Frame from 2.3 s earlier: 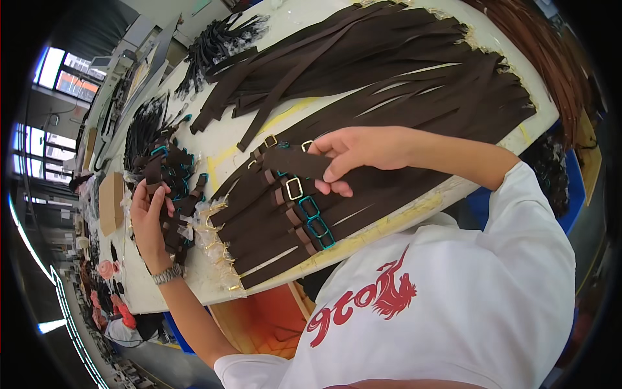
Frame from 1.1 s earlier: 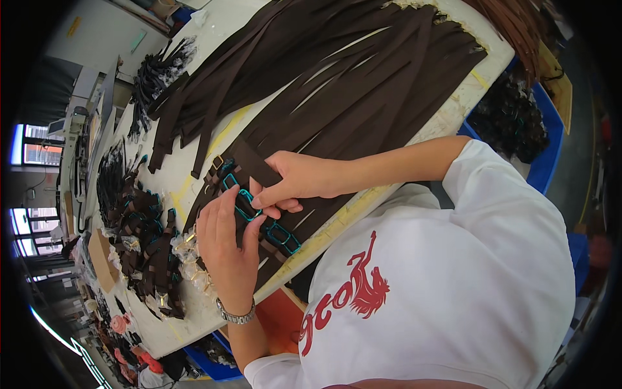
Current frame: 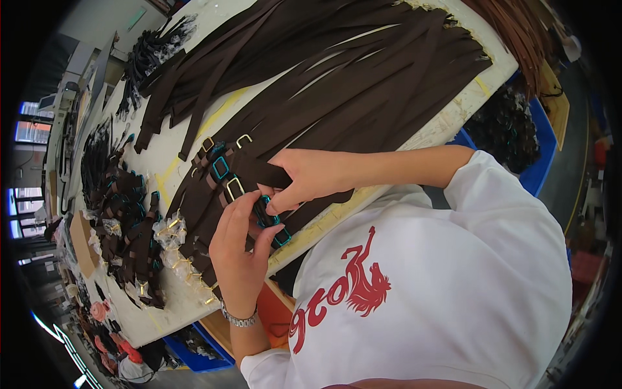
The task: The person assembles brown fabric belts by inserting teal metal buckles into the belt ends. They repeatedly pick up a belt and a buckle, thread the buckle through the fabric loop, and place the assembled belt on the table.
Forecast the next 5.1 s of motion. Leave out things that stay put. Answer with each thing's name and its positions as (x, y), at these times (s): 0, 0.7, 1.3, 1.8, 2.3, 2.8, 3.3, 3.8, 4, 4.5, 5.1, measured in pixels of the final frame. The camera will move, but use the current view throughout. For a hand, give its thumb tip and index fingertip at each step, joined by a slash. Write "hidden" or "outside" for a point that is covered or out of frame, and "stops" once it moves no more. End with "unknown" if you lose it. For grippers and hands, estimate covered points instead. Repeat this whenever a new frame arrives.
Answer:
long brown fabric strap: (391, 122) (373, 134) (375, 155) (378, 157) (377, 163) (359, 158) (113, 238) (334, 206) (378, 143) (378, 160) (366, 185)
short brown strap with teal buckle and gold clasp: (264, 212) (267, 229) (298, 255) (301, 254) (293, 248) (237, 224) (127, 192) (290, 230) (292, 251) (293, 256) (313, 270)
left hand: (273, 226)/(255, 194) (279, 245)/(253, 214) (307, 273)/(294, 240) (313, 270)/(293, 240) (306, 262)/(284, 231) (232, 236)/(227, 204) (60, 294)/(77, 291) (258, 273)/(250, 263) (259, 271)/(257, 269) (280, 268)/(279, 268) (308, 279)/(304, 282)
right hand: (269, 214)/(279, 202) (274, 218)/(290, 238) (307, 256)/(323, 269) (308, 251)/(324, 265) (304, 247)/(315, 261) (252, 232)/(243, 201) (164, 197)/(158, 145) (310, 247)/(288, 230) (306, 254)/(294, 243) (299, 254)/(309, 259) (318, 263)/(320, 263)

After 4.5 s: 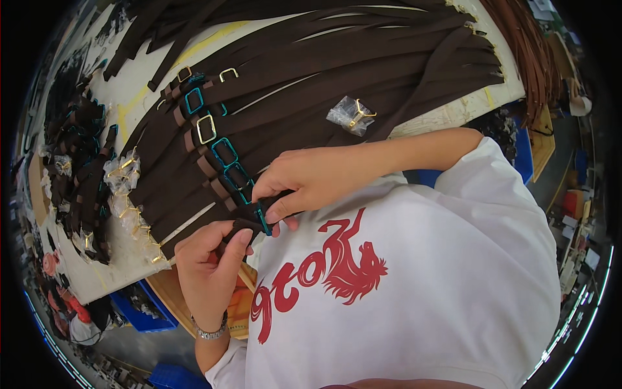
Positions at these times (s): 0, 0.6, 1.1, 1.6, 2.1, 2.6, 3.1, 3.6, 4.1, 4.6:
long brown fabric strap: (383, 131) (359, 155) (360, 150) (356, 158) (361, 158) (359, 160) (359, 159) (409, 121) (404, 115) (399, 123)
short brown strap with teal buckle and gold clasp: (262, 220) (282, 239) (267, 222) (268, 234) (281, 238) (279, 239) (280, 246) (264, 226) (243, 185) (256, 144)
left hand: (245, 233)/(244, 232) (274, 249)/(269, 251) (262, 225)/(270, 238) (256, 236)/(257, 237) (271, 239)/(274, 236) (270, 244)/(268, 239) (272, 241)/(268, 224) (192, 231)/(208, 225) (225, 174)/(234, 177) (219, 171)/(230, 167)
right hand: (271, 219)/(280, 226) (290, 232)/(290, 233) (290, 240)/(260, 211) (293, 252)/(257, 222) (304, 256)/(272, 221) (300, 252)/(272, 224) (301, 264)/(276, 236) (306, 210)/(277, 183) (273, 144)/(273, 122) (245, 87)/(217, 101)

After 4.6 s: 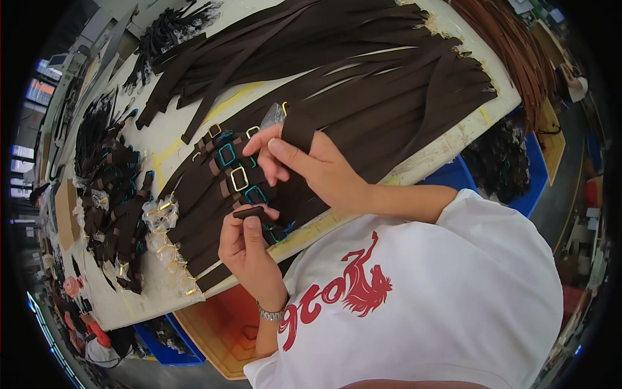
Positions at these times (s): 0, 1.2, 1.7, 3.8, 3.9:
long brown fabric strap: (394, 160) (394, 161) (391, 166) (345, 182) (345, 184)
short brown strap with teal buckle and gold clasp: (282, 190) (295, 202) (290, 213) (288, 267) (287, 264)
left hand: (253, 212)/(262, 209) (295, 212)/(297, 218) (277, 200)/(271, 183) (226, 272)/(207, 275) (230, 273)/(211, 273)
right hand: (270, 146)/(249, 157) (269, 165)/(261, 196) (276, 171)/(269, 209) (333, 267)/(339, 256) (333, 268)/(338, 257)

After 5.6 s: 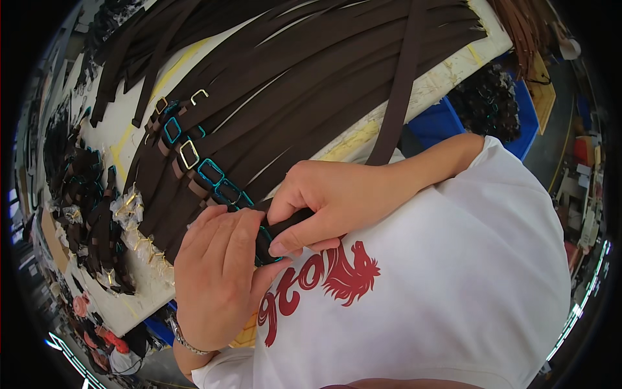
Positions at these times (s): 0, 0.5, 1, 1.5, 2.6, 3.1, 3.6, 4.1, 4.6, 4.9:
long brown fabric strap: (387, 141) (387, 136) (401, 127) (403, 117) (306, 32) (290, 47) stops
short brown strap with teal buckle and gold clasp: (267, 245) (257, 268) (272, 239) (287, 236) (178, 123) (189, 122) stops
long brown fabric strap: (167, 37) (167, 37) (167, 37) (167, 37) (167, 37) outside outside (266, 31) (300, 126) (313, 148)
left hand: (280, 264)/(258, 216) (288, 278)/(262, 243) (282, 256)/(257, 240) (240, 271)/(233, 271) (134, 187)/(129, 198) (140, 103)/(133, 108) (47, 260)/(41, 249) (122, 201)/(130, 168) (137, 161)/(163, 169) (122, 153)/(138, 160)
right hand: (281, 258)/(312, 255) (325, 254)/(350, 245) (295, 263)/(294, 225) (291, 257)/(315, 247) outside (263, 23)/(244, 5) outside outside (175, 167)/(196, 178) (187, 193)/(195, 205)

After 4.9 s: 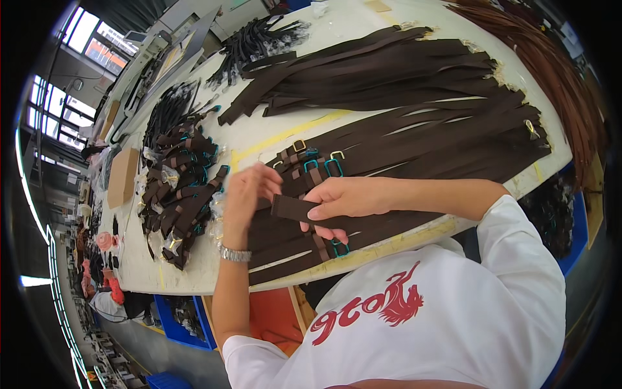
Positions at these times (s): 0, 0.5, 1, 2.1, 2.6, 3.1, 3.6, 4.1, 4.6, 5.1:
long brown fabric strap: (428, 216) (450, 168) (479, 184) (455, 187) (442, 185) (439, 186) (421, 194) (414, 206) stops
short brown strap with teal buckle and gold clasp: (215, 183) (210, 162) (294, 213) (333, 211) (351, 236) (340, 234) (355, 259) (358, 272) (360, 271) (360, 265)
left hand: (261, 160)/(269, 174) (215, 167)/(212, 167) (285, 214)/(288, 212) (273, 220)/(282, 195) (345, 252)/(344, 217) (336, 249)/(333, 216) (354, 280)/(353, 243) (360, 292)/(356, 258) (363, 290)/(357, 257) (364, 288)/(359, 253)
right hand: (316, 217)/(313, 228) (363, 187)/(368, 214) (307, 208)/(306, 209) (346, 210)/(358, 211) (346, 240)/(355, 233) (369, 222)/(364, 242) (364, 262)/(374, 279) (368, 275)/(374, 291) (368, 274)/(375, 292) (368, 272)/(376, 287)

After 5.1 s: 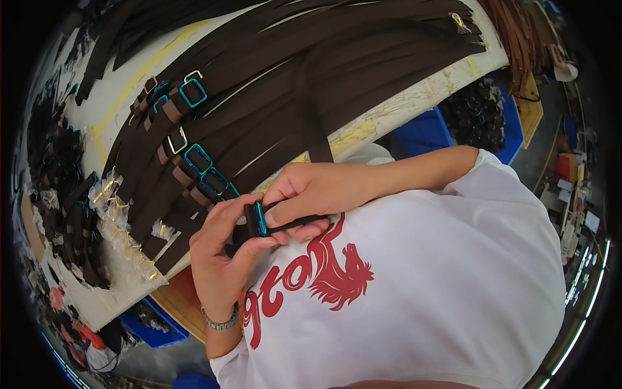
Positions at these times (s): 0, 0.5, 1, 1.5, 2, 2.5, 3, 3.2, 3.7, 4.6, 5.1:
long brown fabric strap: (311, 122) (124, 289) (278, 178) (312, 163) (337, 133) (333, 144) (335, 140) (328, 146) (335, 145) (356, 95) (288, 177)
short brown strap with teal buckle and gold clasp: (257, 220) (126, 269) (121, 277) (241, 235) (259, 243) (267, 258) (248, 244) (254, 253) (258, 250) (245, 235) (239, 194)
left hand: (275, 245)/(252, 200) (116, 292)/(87, 267) (58, 317)/(57, 261) (196, 254)/(194, 241) (244, 253)/(244, 261) (264, 267)/(259, 267) (243, 251)/(248, 250) (245, 257)/(247, 254) (251, 255)/(256, 242) (185, 245)/(200, 245) (215, 203)/(219, 203)
right hand: (270, 227)/(289, 242) (149, 278)/(104, 206) (153, 299)/(126, 254) (264, 247)/(239, 220) (269, 243)/(263, 232) (277, 253)/(272, 240) (275, 259)/(241, 235) (280, 267)/(240, 245) (284, 265)/(252, 237) (284, 223)/(246, 201) (243, 152)/(222, 130)

